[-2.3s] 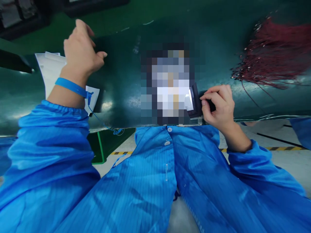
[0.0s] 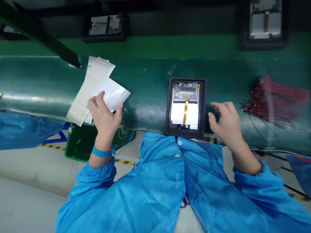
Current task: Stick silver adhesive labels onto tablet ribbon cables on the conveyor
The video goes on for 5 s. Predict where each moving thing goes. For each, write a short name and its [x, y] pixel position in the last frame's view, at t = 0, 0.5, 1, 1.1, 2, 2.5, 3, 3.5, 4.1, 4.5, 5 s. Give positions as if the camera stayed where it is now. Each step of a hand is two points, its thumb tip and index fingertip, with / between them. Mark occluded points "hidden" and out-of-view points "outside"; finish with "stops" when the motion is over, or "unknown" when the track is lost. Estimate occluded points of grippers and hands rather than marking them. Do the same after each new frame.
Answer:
white backing sheet with silver labels: [111, 96] [134, 115] [126, 116] [126, 126] [132, 131] [125, 126] [120, 105] stops
silver adhesive label: hidden hidden hidden hidden hidden [126, 126] [169, 111] [171, 122] [172, 116] [172, 119] [174, 114]
left hand: [128, 108]/[112, 95] [127, 127]/[127, 118] [102, 132]/[100, 114] [110, 128]/[90, 110] [117, 125]/[117, 124] [104, 116]/[109, 113] [122, 100]/[119, 83] [166, 121]/[168, 119] [170, 119]/[162, 123] [171, 124]/[161, 126] [178, 123]/[164, 118]
right hand: [210, 113]/[209, 104] [130, 99]/[137, 105] [135, 136]/[139, 133] [134, 136]/[133, 121] [137, 116]/[133, 117] [140, 121]/[137, 124] [174, 110]/[179, 112] [173, 120]/[176, 121] [178, 112]/[179, 117] [177, 115]/[180, 120] [178, 112]/[183, 118]

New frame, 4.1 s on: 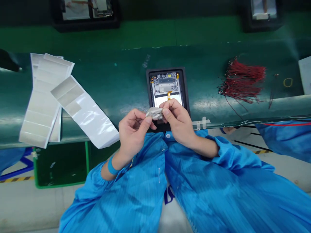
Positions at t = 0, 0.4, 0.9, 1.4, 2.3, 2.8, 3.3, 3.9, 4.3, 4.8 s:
silver adhesive label: [155, 113] [156, 116] [157, 110] [178, 91] [165, 122] stops
silver adhesive label: hidden hidden [152, 116] [151, 121] [155, 115] [162, 115] [163, 116] [157, 117] [160, 117] [162, 118]
left hand: [154, 117]/[146, 123] [156, 122]/[146, 127] [164, 119]/[148, 117] [158, 124]/[146, 123] [160, 131]/[160, 122] [159, 131]/[161, 121] [164, 131]/[163, 118] [158, 132]/[161, 120] [159, 131]/[162, 121] [160, 134]/[162, 121]
right hand: [161, 108]/[164, 112] [161, 111]/[165, 115] [161, 108]/[168, 112] [189, 90]/[188, 93] [171, 120]/[171, 122] [171, 120]/[171, 122] [177, 116]/[178, 116] [177, 123]/[175, 126] [171, 122]/[174, 126] [167, 122]/[172, 124]

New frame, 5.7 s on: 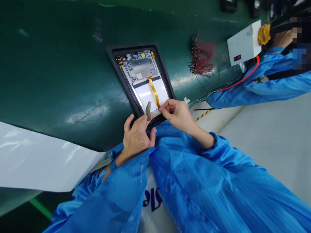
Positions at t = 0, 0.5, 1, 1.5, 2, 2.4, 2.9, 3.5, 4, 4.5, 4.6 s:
silver adhesive label: [148, 109] [157, 107] [164, 110] [176, 77] [175, 72] [179, 64] [149, 69] [156, 99] [168, 99] [164, 104] [135, 85]
thin red wire: hidden hidden hidden hidden [213, 63] [193, 86] [172, 105] [167, 110] [170, 110] hidden hidden
left hand: [154, 128]/[153, 115] [162, 128]/[162, 110] [158, 129]/[166, 113] [179, 101]/[176, 84] [180, 93]/[171, 80] [191, 94]/[173, 73] [169, 107]/[150, 82] [163, 122]/[160, 104] [165, 120]/[171, 103] [162, 122]/[167, 105] [154, 115]/[142, 95]
right hand: [161, 110]/[164, 114] [165, 109]/[170, 112] [194, 80]/[194, 84] [192, 80]/[194, 82] [212, 58]/[214, 63] [197, 80]/[194, 85] [176, 104]/[175, 109] [171, 110]/[170, 114] [171, 110]/[169, 113] [165, 76]/[159, 76] [149, 64]/[143, 68]

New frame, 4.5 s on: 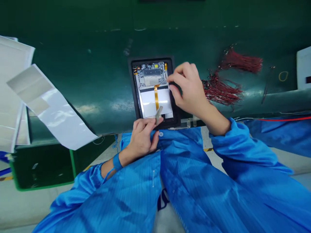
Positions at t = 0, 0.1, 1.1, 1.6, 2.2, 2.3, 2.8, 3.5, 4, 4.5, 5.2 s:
open tablet in black tray: [155, 92] [155, 92] [155, 92] [155, 92] [155, 92] [153, 95] [155, 90] outside stops
open tablet in black tray: outside outside outside outside outside outside outside outside outside [185, 23] [156, 88]
silver adhesive label: [156, 119] [156, 119] [156, 119] [156, 119] [156, 119] [156, 119] [153, 112] outside stops
silver adhesive label: [159, 114] [130, 92] [113, 78] [113, 81] [112, 81] [109, 80] [102, 73] [96, 68] [92, 62] [106, 75] [137, 116]
left hand: [156, 130]/[156, 116] [146, 121]/[129, 101] [142, 107]/[114, 86] [139, 108]/[109, 89] [142, 108]/[110, 87] [144, 110]/[125, 90] [131, 99]/[107, 78] [128, 99]/[99, 76] [126, 95]/[96, 73] [126, 102]/[108, 85] [128, 126]/[132, 117]
right hand: [169, 88]/[164, 87] [155, 74]/[151, 77] [138, 65]/[135, 72] [96, 44]/[95, 44] [118, 38]/[122, 41] [180, 78]/[187, 89] [176, 100]/[184, 96] outside outside unknown

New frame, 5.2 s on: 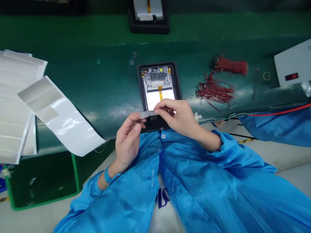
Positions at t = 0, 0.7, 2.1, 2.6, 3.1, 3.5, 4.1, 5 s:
silver adhesive label: [147, 114] [159, 117] [159, 115] [163, 114] [164, 113] stops
thin red wire: hidden hidden hidden hidden hidden hidden [185, 99] [176, 112]
left hand: [139, 124]/[143, 116] [152, 128]/[155, 117] [155, 125]/[155, 117] [162, 125]/[167, 114] [165, 124]/[174, 112] [164, 122]/[168, 113] [180, 104]/[178, 99] [168, 114]/[170, 109]
right hand: [155, 110]/[155, 113] [165, 114]/[165, 118] [167, 118]/[162, 116] [175, 117]/[168, 112] [207, 95]/[205, 97] [201, 78]/[203, 81] [190, 96]/[187, 101] [178, 114]/[180, 118]

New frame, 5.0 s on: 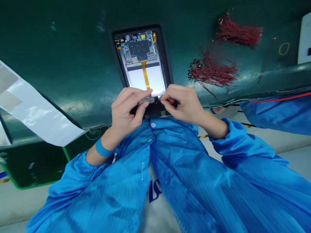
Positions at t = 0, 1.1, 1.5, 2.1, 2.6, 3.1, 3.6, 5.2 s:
open tablet in black tray: [143, 69] [143, 69] [143, 69] [143, 69] [143, 69] [143, 69] [143, 69] outside
silver adhesive label: [148, 100] [148, 100] [148, 100] [148, 100] [148, 100] [148, 100] [148, 100] outside
left hand: [148, 103]/[152, 96] [150, 110]/[158, 106] [146, 109]/[154, 104] [116, 44]/[112, 42] [119, 44]/[114, 37] [55, 40]/[42, 30] [40, 40]/[42, 29] outside
right hand: [161, 103]/[164, 107] [165, 105]/[165, 110] [167, 106]/[162, 107] [166, 107]/[161, 107] [166, 107]/[161, 108] [167, 108]/[160, 107] [175, 99]/[168, 96] outside

